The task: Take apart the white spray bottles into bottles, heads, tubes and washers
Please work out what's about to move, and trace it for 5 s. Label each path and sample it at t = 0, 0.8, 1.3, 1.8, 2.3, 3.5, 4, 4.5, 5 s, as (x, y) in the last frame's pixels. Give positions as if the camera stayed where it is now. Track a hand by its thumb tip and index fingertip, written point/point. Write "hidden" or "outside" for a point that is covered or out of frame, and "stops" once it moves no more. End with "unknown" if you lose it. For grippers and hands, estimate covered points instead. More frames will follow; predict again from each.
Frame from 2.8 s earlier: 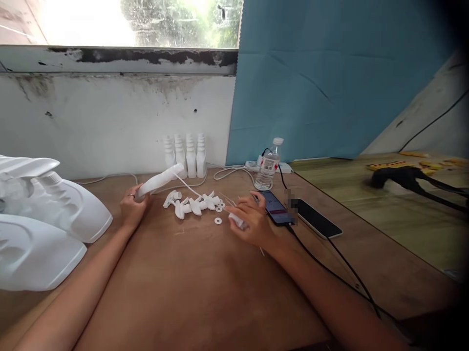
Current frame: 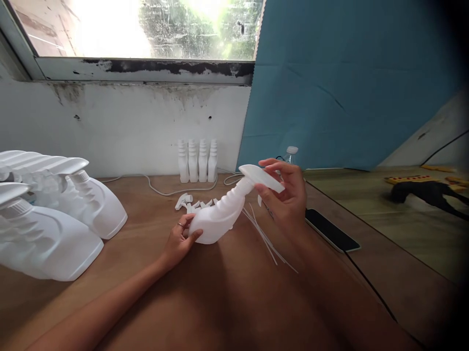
white plastic bottle: (214, 220) (221, 227) (216, 233) (214, 233) (216, 236) (217, 239) (223, 243) (212, 249) (127, 212)
white trigger spray head: (258, 177) (225, 183) (210, 183) (211, 187) (213, 188) (215, 192) (218, 194) (200, 201) (96, 171)
left hand: (200, 230)/(197, 218) (223, 224)/(205, 182) (206, 190)/(210, 173) (209, 192)/(214, 177) (210, 191)/(214, 180) (213, 195)/(217, 184) (205, 236)/(196, 204) (189, 255)/(187, 236) (128, 231)/(109, 223)
right hand: (258, 184)/(268, 170) (224, 200)/(213, 174) (205, 210)/(204, 187) (221, 201)/(207, 207) (210, 207)/(204, 209) (207, 209)/(209, 208) (209, 225)/(204, 213) (196, 234)/(189, 217) (210, 257)/(201, 235)

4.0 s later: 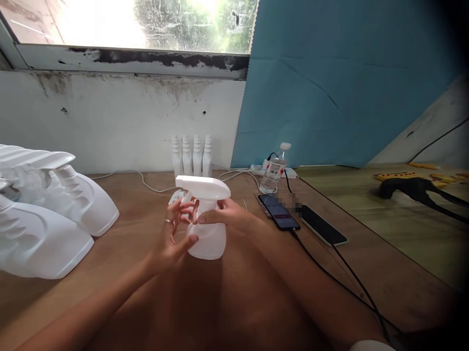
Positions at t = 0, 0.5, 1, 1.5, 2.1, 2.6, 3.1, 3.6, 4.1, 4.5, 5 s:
white plastic bottle: (207, 237) (198, 243) (115, 208) stops
white trigger spray head: (204, 188) (186, 196) (81, 166) stops
white trigger spray head: hidden hidden (187, 209) (187, 209) (187, 210) (204, 232) (205, 236) stops
small white washer: hidden hidden (223, 222) (223, 222) (218, 224) (203, 229) (206, 232) hidden hidden hidden hidden
left hand: (195, 232)/(186, 199) (180, 251)/(179, 232) (119, 228)/(99, 220) unknown
right hand: (196, 220)/(193, 209) (183, 229)/(178, 212) (202, 252)/(192, 231) (206, 241)/(198, 236) (219, 224)/(217, 226) (214, 232)/(203, 228) (216, 235)/(205, 233) (212, 235)/(205, 234) (215, 236)/(203, 237) (215, 239)/(203, 229) (206, 242)/(203, 233)

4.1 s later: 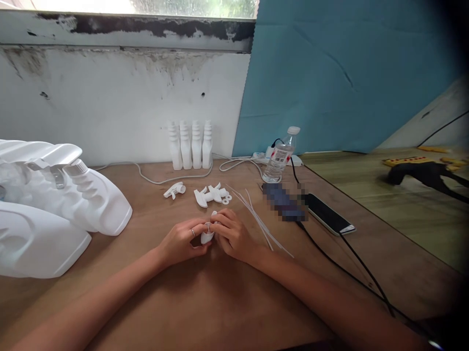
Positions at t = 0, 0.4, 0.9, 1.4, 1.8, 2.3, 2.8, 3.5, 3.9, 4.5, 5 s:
white trigger spray head: (207, 233) (208, 230) (208, 231) (216, 230) (214, 226) (214, 226) (214, 227) (214, 227) (214, 227) (213, 228) (212, 231)
thin white dip tube: (258, 220) (258, 220) (258, 220) (257, 218) (256, 217) (257, 211) (255, 185) (259, 197) (256, 200) (248, 216) (227, 204)
left hand: (207, 242)/(212, 233) (206, 239)/(206, 220) (192, 202)/(190, 195) (211, 241)/(215, 224) (210, 234)/(216, 225) (209, 234)/(215, 225) (210, 234)/(216, 225) (211, 236)/(218, 224) (211, 236)/(217, 224) (212, 236)/(219, 227) (203, 208)/(207, 206)
right hand: (218, 230)/(206, 231) (218, 232)/(205, 223) (209, 236)/(206, 227) (229, 211)/(227, 209) (254, 211)/(256, 209) (251, 198)/(251, 196) (250, 192)/(249, 191) (244, 202)/(243, 201) (244, 202)/(242, 203) (214, 221)/(216, 230) (216, 221)/(215, 228)

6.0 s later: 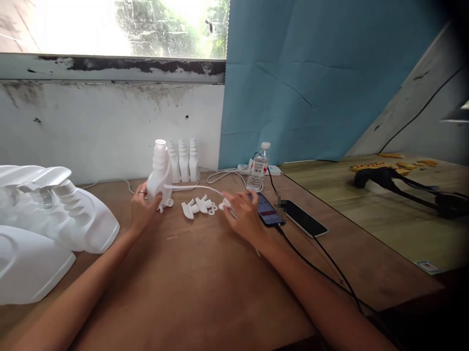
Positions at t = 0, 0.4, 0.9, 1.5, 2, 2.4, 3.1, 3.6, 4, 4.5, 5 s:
white plastic bottle: (159, 177) (160, 225) (164, 231) (171, 233) (179, 233) (179, 232) (172, 235) (174, 239) stops
white trigger spray head: (226, 205) (253, 184) (247, 188) (221, 226) (223, 205) (192, 175) (176, 180) (177, 181) (174, 184) (176, 187) (175, 188)
thin white dip tube: (196, 186) (223, 188) (225, 191) hidden hidden hidden hidden hidden hidden hidden hidden
left hand: (159, 193)/(153, 182) (150, 238)/(153, 225) (153, 246)/(161, 225) (157, 248)/(166, 227) (163, 249)/(171, 227) (171, 247)/(176, 230) (152, 220)/(149, 186) (164, 182)/(163, 174) (160, 190)/(157, 182) (159, 194)/(158, 187) (157, 195)/(156, 188)
right hand: (226, 206)/(222, 195) (257, 187)/(251, 175) (252, 191)/(245, 178) (218, 225)/(221, 202) (215, 208)/(223, 196) (205, 166)/(198, 146) (185, 182)/(174, 187) (177, 200)/(167, 198) (169, 205)/(169, 186) (169, 206)/(167, 192) (169, 207)/(167, 198)

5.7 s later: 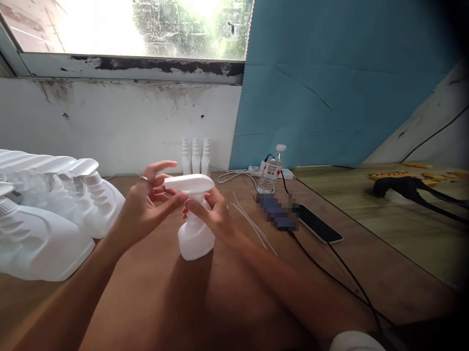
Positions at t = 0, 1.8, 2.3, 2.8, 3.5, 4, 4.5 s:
white plastic bottle: (196, 236) hidden (82, 246) stops
white trigger spray head: (191, 184) hidden (43, 192) stops
white trigger spray head: (175, 200) (175, 200) (175, 200) (180, 200) (203, 239) stops
small white washer: hidden (223, 211) (220, 224) (218, 229) (208, 235) (206, 238) hidden
right hand: (186, 204)/(190, 191) (223, 222)/(221, 216) (223, 224)/(221, 227) (217, 231)/(212, 223) (211, 240)/(208, 228) (210, 246)/(210, 241) (209, 247)/(207, 245)

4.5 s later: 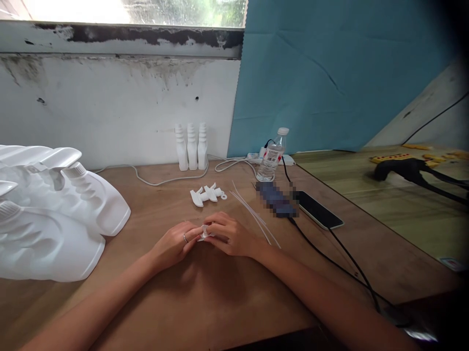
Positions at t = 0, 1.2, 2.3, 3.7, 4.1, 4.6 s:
thin white dip tube: (252, 213) (252, 213) (247, 207) (246, 196) (226, 193) (223, 193)
left hand: (196, 238)/(208, 233) (198, 235)/(203, 234) (198, 240)/(202, 232) (200, 240)/(207, 225) (200, 240)/(208, 223) (188, 197)/(189, 193)
right hand: (207, 238)/(205, 237) (204, 235)/(197, 225) (249, 207)/(248, 209) (222, 210)/(216, 210) (203, 222)/(207, 230) (202, 223)/(205, 230)

